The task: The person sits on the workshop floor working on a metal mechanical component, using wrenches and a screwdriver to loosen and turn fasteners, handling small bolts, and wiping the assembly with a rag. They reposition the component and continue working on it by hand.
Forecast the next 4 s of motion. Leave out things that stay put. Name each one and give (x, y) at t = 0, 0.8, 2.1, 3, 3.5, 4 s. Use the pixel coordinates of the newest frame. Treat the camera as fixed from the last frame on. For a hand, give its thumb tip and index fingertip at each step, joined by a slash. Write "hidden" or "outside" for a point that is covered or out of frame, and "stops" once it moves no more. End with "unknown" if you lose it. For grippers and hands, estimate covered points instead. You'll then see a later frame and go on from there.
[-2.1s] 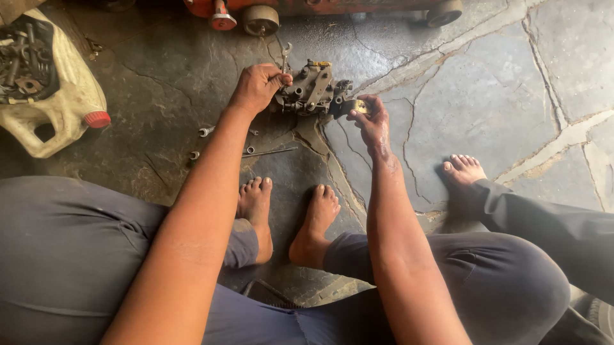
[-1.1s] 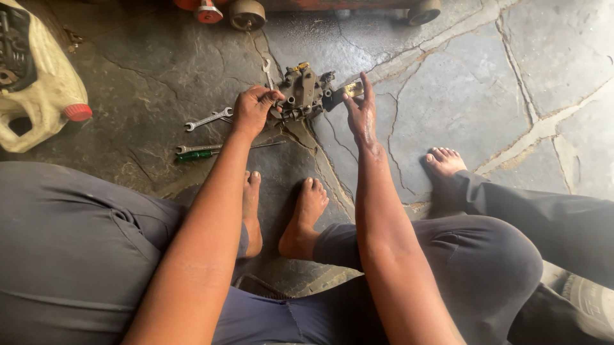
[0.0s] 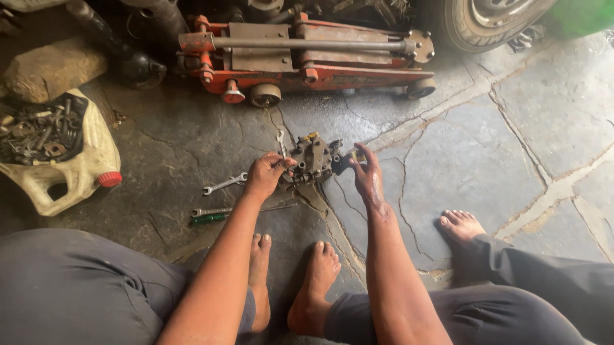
grey metal fuel pump assembly with bracket: (313, 159) (317, 158) (310, 165) (311, 167) (301, 174) (298, 177)
left hand: (291, 161)/(294, 163) (293, 157)/(294, 160) (294, 158)/(292, 161) (294, 167)/(291, 161) (293, 169)/(278, 165) (289, 173)/(277, 165)
right hand: (351, 161)/(356, 145) (351, 160)/(356, 150) (317, 164)/(334, 139) (283, 154)/(290, 151) (284, 158)/(288, 153) (289, 161)/(292, 161)

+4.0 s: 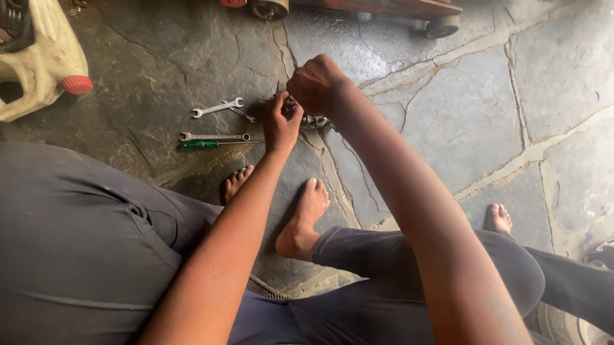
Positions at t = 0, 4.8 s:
grey metal fuel pump assembly with bracket: (307, 112) (330, 113)
left hand: (299, 105)/(287, 92) (306, 93)/(307, 100)
right hand: (306, 91)/(310, 92) (330, 108)/(334, 90)

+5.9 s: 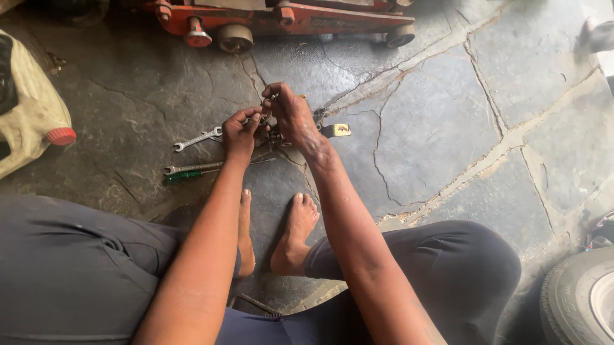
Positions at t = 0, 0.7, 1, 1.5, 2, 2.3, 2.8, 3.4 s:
small silver combination wrench: (268, 106) (269, 113) (269, 115) (270, 119) (287, 109) (283, 107) (283, 111) (275, 110)
left hand: (259, 114)/(263, 110) (291, 128)/(264, 117) (290, 121)/(255, 98) (283, 130)/(257, 102) (290, 129)/(251, 96) (295, 138)/(252, 96) (292, 133)/(254, 99) (284, 131)/(255, 100)
right hand: (271, 101)/(268, 90) (273, 102)/(281, 105) (278, 116)/(286, 116) (272, 117)/(286, 107) (291, 110)/(293, 97) (289, 104)/(294, 93) (296, 101)/(296, 98) (285, 95)/(288, 90)

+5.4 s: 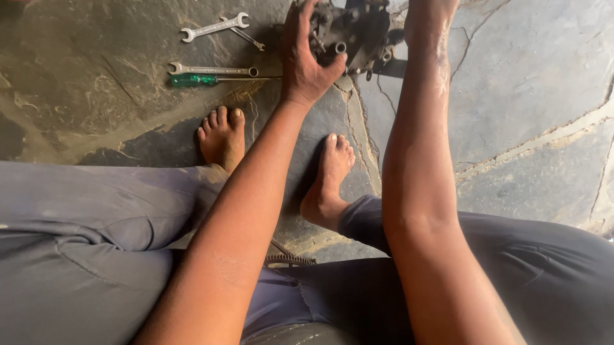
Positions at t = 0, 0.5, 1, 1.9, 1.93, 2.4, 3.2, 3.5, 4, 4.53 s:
grey metal fuel pump assembly with bracket: (353, 36) (356, 35) (364, 31) (383, 38) (383, 37) (376, 63) (377, 64) (373, 64) (383, 62) (379, 62)
small silver combination wrench: hidden hidden hidden (456, 91) (454, 92) (400, 148) (398, 153) (396, 153) (403, 154) (403, 151)
left hand: (342, 52)/outside (354, 51)/(314, 1) (353, 53)/outside (361, 49)/(350, 10) (360, 49)/(350, 10) (368, 69)/(376, 12) (382, 25)/(357, 21) (376, 19)/(342, 31) (383, 35)/(361, 30) (378, 28)/(349, 32)

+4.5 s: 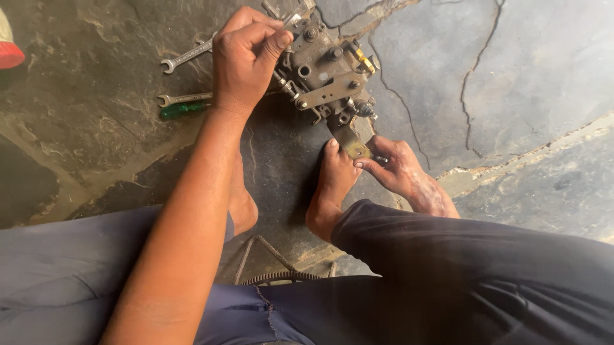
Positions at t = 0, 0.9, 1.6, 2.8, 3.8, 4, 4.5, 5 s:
grey metal fuel pump assembly with bracket: (322, 69) (297, 79) (299, 82) (300, 79) (304, 73) (304, 68) (300, 69) (298, 67)
small silver combination wrench: (381, 159) (432, 27) hidden hidden hidden hidden hidden hidden
left hand: (294, 35)/(278, 45) (270, 39)/(254, 49) (268, 42)/(254, 58) (271, 39)/(256, 60) (252, 71)/(258, 56) (254, 70)/(255, 60) (248, 68)/(256, 60) (252, 75)/(263, 84)
right hand: (357, 165)/(366, 154) (407, 45)/(405, 33) (341, 79)/(340, 73) (345, 74)/(341, 80) (352, 64)/(345, 61) (352, 62)/(345, 58) stops

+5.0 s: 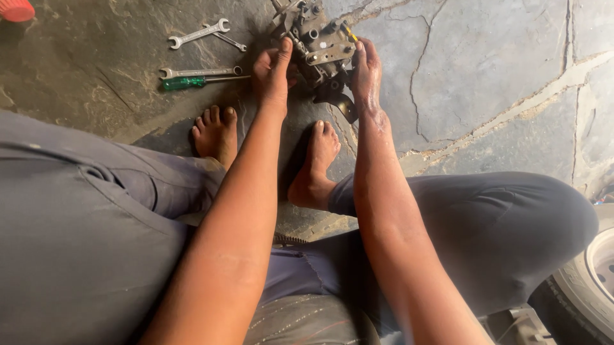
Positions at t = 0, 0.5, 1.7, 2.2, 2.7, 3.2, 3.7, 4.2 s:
grey metal fuel pump assembly with bracket: (319, 44) (313, 41) (344, 33) (380, 37) (373, 40) (350, 50) (348, 52) (347, 57)
left hand: (289, 43)/(290, 55) (296, 39)/(272, 40) (325, 12)/(317, 25) (366, 26)/(344, 37) (363, 28)/(341, 27) (344, 30)/(325, 33) (337, 34)/(319, 37) (327, 39)/(308, 47)
right hand: (359, 44)/(352, 41) (352, 44)/(351, 45) (365, 77)/(369, 75) (427, 44)/(437, 41) (404, 58)/(414, 55) (386, 79)/(411, 75) (362, 70)/(415, 87) (368, 80)/(409, 91)

